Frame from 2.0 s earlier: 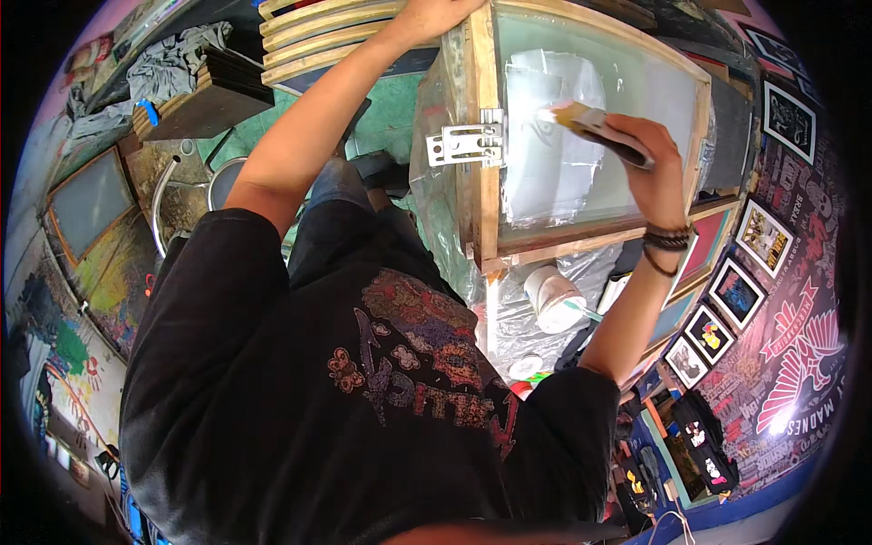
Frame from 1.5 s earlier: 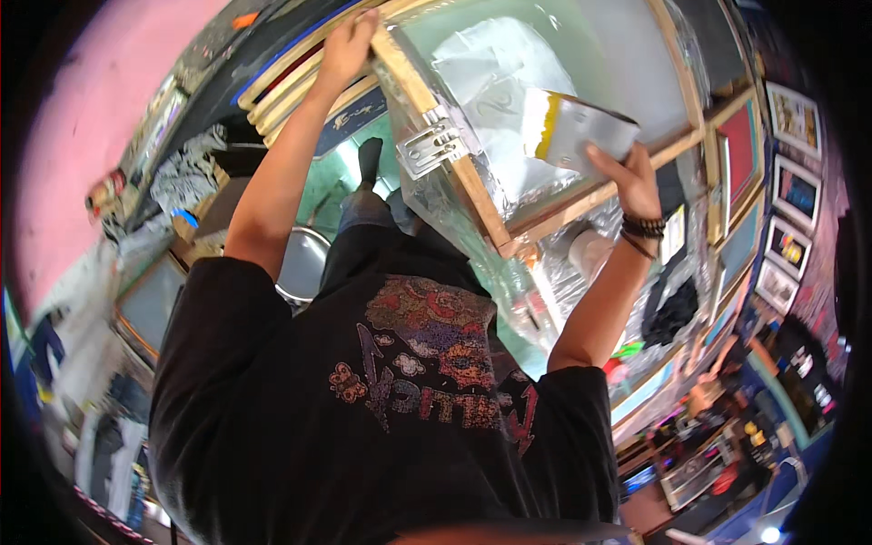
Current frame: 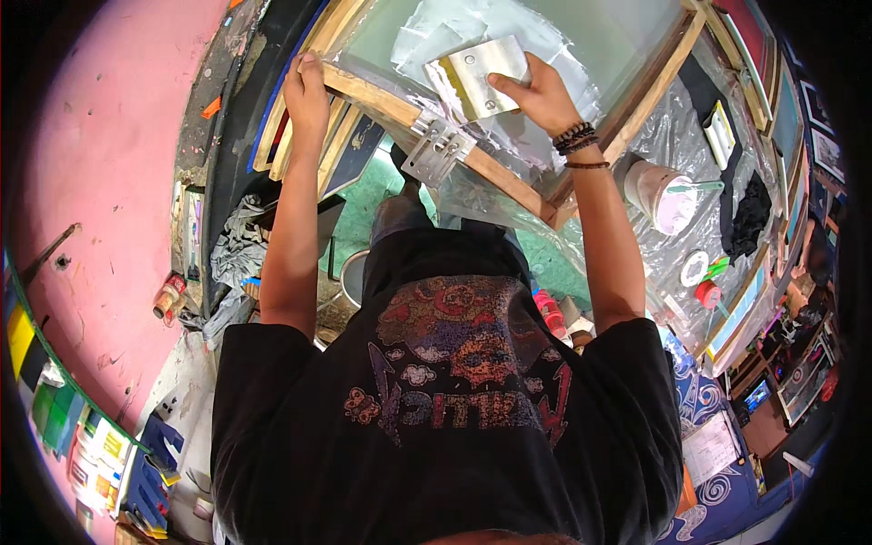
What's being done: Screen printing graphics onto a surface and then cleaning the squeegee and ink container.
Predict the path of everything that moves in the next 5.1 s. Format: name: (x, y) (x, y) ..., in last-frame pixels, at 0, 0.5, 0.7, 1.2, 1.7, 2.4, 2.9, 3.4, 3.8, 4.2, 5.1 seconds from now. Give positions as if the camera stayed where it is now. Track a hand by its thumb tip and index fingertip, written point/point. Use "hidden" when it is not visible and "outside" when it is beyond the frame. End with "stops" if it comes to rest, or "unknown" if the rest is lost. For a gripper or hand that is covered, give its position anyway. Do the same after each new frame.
metal squeegee with yellow blade: (477, 79) (463, 71) (450, 64) (544, 76) (641, 150) (702, 274) (662, 250) (664, 244) (673, 241) (679, 234) (694, 221)
left hand: (307, 55)/(316, 55) (313, 56)/(314, 55) (319, 54)/(320, 52) (318, 54)/(322, 49) (296, 70)/(299, 59) (612, 195)/(626, 174) (634, 208)/(649, 160) (655, 222)/(662, 169) (660, 222)/(664, 170) (654, 222)/(660, 170) (649, 217)/(653, 160)
right hand: (488, 78)/(500, 68) (471, 75)/(489, 73) (460, 68)/(471, 63) (558, 96)/(560, 79) (642, 179)/(654, 149) (689, 282)/(700, 289) (653, 265)/(666, 270) (656, 262)/(667, 262) (662, 258)/(678, 253) (670, 253)/(684, 247) (687, 241)/(696, 237)

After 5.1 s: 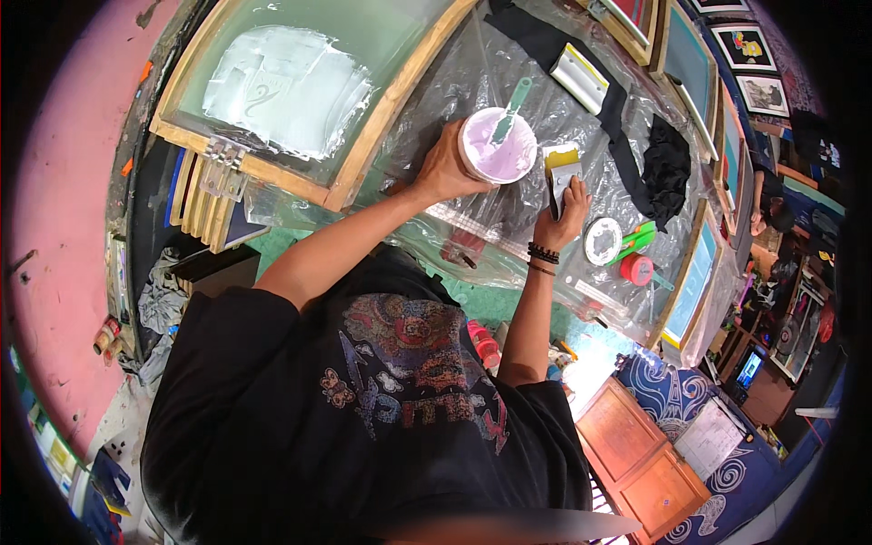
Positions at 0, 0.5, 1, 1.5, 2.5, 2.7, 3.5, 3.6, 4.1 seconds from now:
metal squeegee with yellow blade: (561, 174) (583, 190) (578, 181) (578, 182) (566, 187) (568, 189) (551, 178) (553, 176) (588, 170)
white plastic ink tub: (496, 147) (499, 148) (498, 149) (497, 149) (495, 156) (493, 157) (508, 129) (511, 126) (496, 120)
green spatula: (511, 112) (514, 114) (512, 114) (513, 114) (514, 125) (513, 125) (516, 92) (520, 87) (505, 76)
left hand: (493, 184)/(471, 119) (498, 183)/(477, 118) (500, 182)/(480, 121) (500, 181)/(481, 120) (497, 191)/(484, 123) (495, 190)/(481, 123) (514, 170)/(477, 105) (517, 169)/(478, 101) (503, 169)/(463, 96)
right hand: (562, 202)/(567, 190) (584, 205)/(597, 206) (580, 196)/(592, 188) (581, 195)/(592, 194) (579, 194)/(586, 171) (581, 195)/(586, 165) (554, 208)/(558, 187) (552, 201)/(556, 187) (589, 198)/(595, 183)

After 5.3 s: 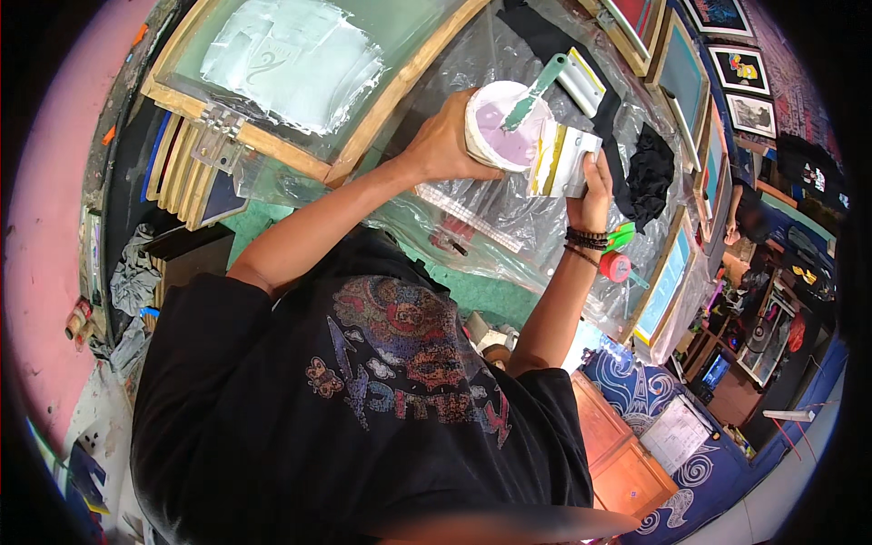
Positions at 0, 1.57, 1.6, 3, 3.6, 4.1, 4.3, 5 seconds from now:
metal squeegee with yellow blade: (563, 161) (584, 185) (579, 183) (619, 174) (655, 195) (627, 197) (580, 197) (620, 203)
white plastic ink tub: (507, 127) (518, 126) (520, 124) (521, 107) (520, 119) (513, 125) (524, 128) (509, 127)
green spatula: (534, 93) (539, 86) (539, 83) (539, 67) (551, 75) (541, 83) (551, 87) (538, 84)
left hand: (499, 172)/(482, 94) (520, 175)/(487, 92) (521, 173)/(489, 92) (516, 157)/(479, 78) (512, 176)/(489, 84) (510, 181)/(487, 95) (521, 180)/(492, 97) (505, 182)/(478, 92)
right hand: (591, 156)/(582, 138) (574, 214)/(592, 215) (570, 216)/(583, 217) (599, 207)/(593, 217) (657, 218)/(669, 221) (622, 219)/(639, 225) (569, 220)/(584, 233) (630, 225)/(642, 221)

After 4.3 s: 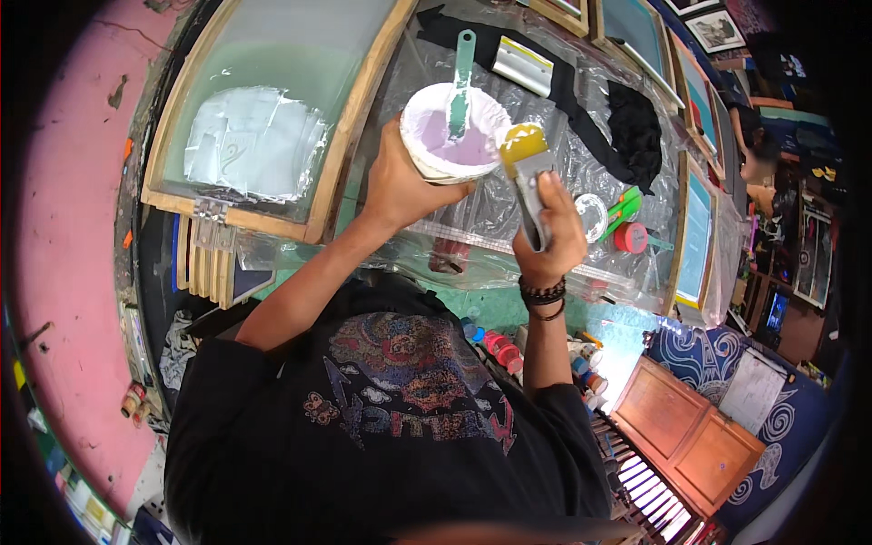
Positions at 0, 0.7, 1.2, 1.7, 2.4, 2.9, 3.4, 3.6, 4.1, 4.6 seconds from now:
metal squeegee with yellow blade: (529, 177) (582, 168) (551, 141) (523, 186) (570, 165) (571, 129) (527, 67) (517, 63) (526, 57) (526, 57)
white plastic ink tub: (454, 134) (440, 138) (438, 140) (388, 131) (388, 124) (406, 125) (403, 143) (405, 146) (411, 122) (393, 124)
green spatula: (462, 84) (449, 87) (450, 88) (400, 74) (401, 65) (414, 71) (398, 91) (399, 92) (423, 69) (411, 82)
left hand: (470, 183)/(415, 117) (456, 191)/(401, 118) (447, 192)/(397, 114) (398, 187)/(340, 106) (396, 180)/(338, 97) (421, 176)/(362, 106) (432, 187)/(362, 126) (435, 190)/(363, 127) (424, 177)/(365, 99) (394, 177)/(353, 85)
right hand: (529, 204)/(545, 212) (602, 186)/(615, 177) (569, 140)/(583, 117) (528, 189)/(534, 154) (550, 207)/(590, 225) (582, 142)/(584, 145) (553, 77)/(538, 72) (543, 72)/(532, 71) (555, 64)/(555, 65) (449, 44)/(448, 34)

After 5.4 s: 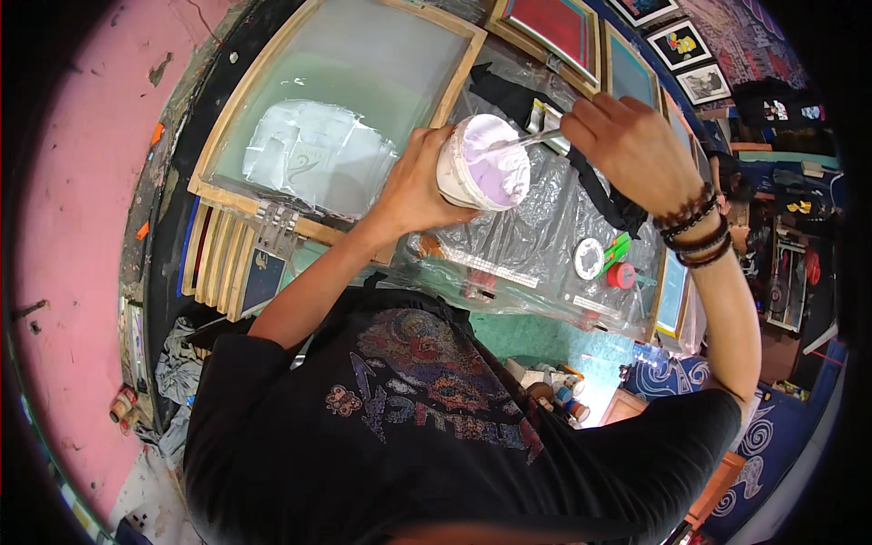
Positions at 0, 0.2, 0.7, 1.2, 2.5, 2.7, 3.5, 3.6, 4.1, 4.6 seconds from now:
white plastic ink tub: (482, 163) (498, 164) (537, 168) (548, 156) (525, 137) (526, 138) (558, 150) (569, 158) (554, 147) (539, 151)
green spatula: (522, 142) (547, 134) (605, 156) (609, 166) (604, 186) (608, 191) (634, 171) (636, 174) (589, 201) (591, 232)
left hand: (472, 211)/(454, 123) (485, 212)/(476, 123) (511, 208)/(525, 125) (525, 184)/(547, 118) (536, 173)/(493, 105) (537, 175)/(493, 110) (559, 197)/(530, 116) (565, 204)/(542, 121) (554, 193)/(529, 110) (539, 196)/(511, 118)
right hand: (590, 142)/(584, 133) (616, 141)/(613, 132) (652, 170)/(657, 159) (647, 187)/(662, 188) (635, 228)/(645, 216) (646, 237)/(655, 224) (658, 228)/(648, 240) (643, 226)/(629, 243) (604, 243)/(594, 268) (614, 265)/(609, 291)

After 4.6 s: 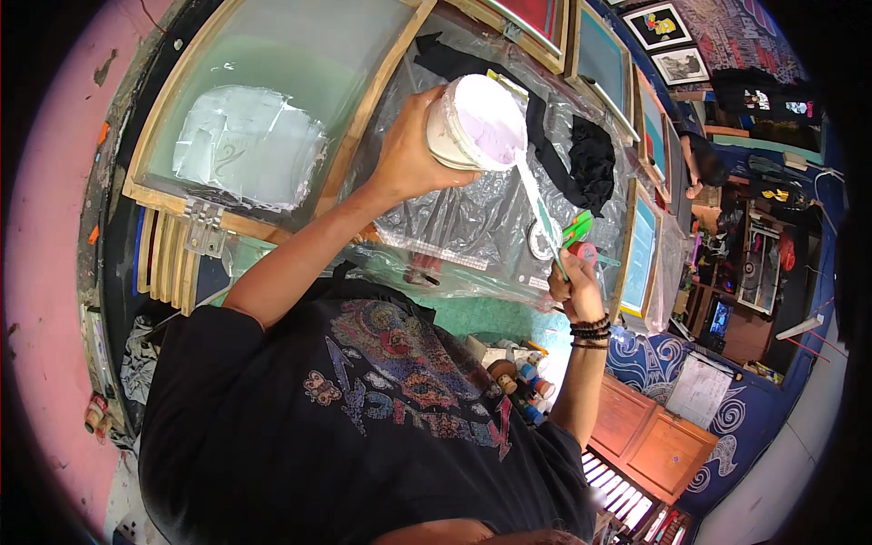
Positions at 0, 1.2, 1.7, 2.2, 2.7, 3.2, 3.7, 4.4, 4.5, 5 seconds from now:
white plastic ink tub: (476, 124) (454, 158) (459, 138) (455, 144) (454, 161) (470, 151) (476, 156) (483, 146) (484, 145) (466, 138)
green spatula: (541, 213) (547, 153) (528, 149) (524, 142) (560, 113) (584, 151) (580, 148) (550, 182) (546, 187) (508, 212)
left hand: (476, 175)/(442, 87) (424, 162)/(438, 124) (461, 150)/(440, 108) (461, 160)/(441, 113) (415, 154)/(453, 137) (448, 195)/(454, 106) (446, 206)/(474, 103) (464, 169)/(496, 122) (464, 164)/(495, 125) (450, 163)/(491, 139)
right hand: (566, 250)/(561, 279) (578, 210)/(575, 232) (538, 216)/(522, 235) (542, 218)/(519, 245) (573, 186)/(554, 210) (620, 211)/(613, 220) (635, 176)/(652, 177) (597, 216)/(611, 227) (589, 223)/(600, 235) (540, 245)/(546, 265)

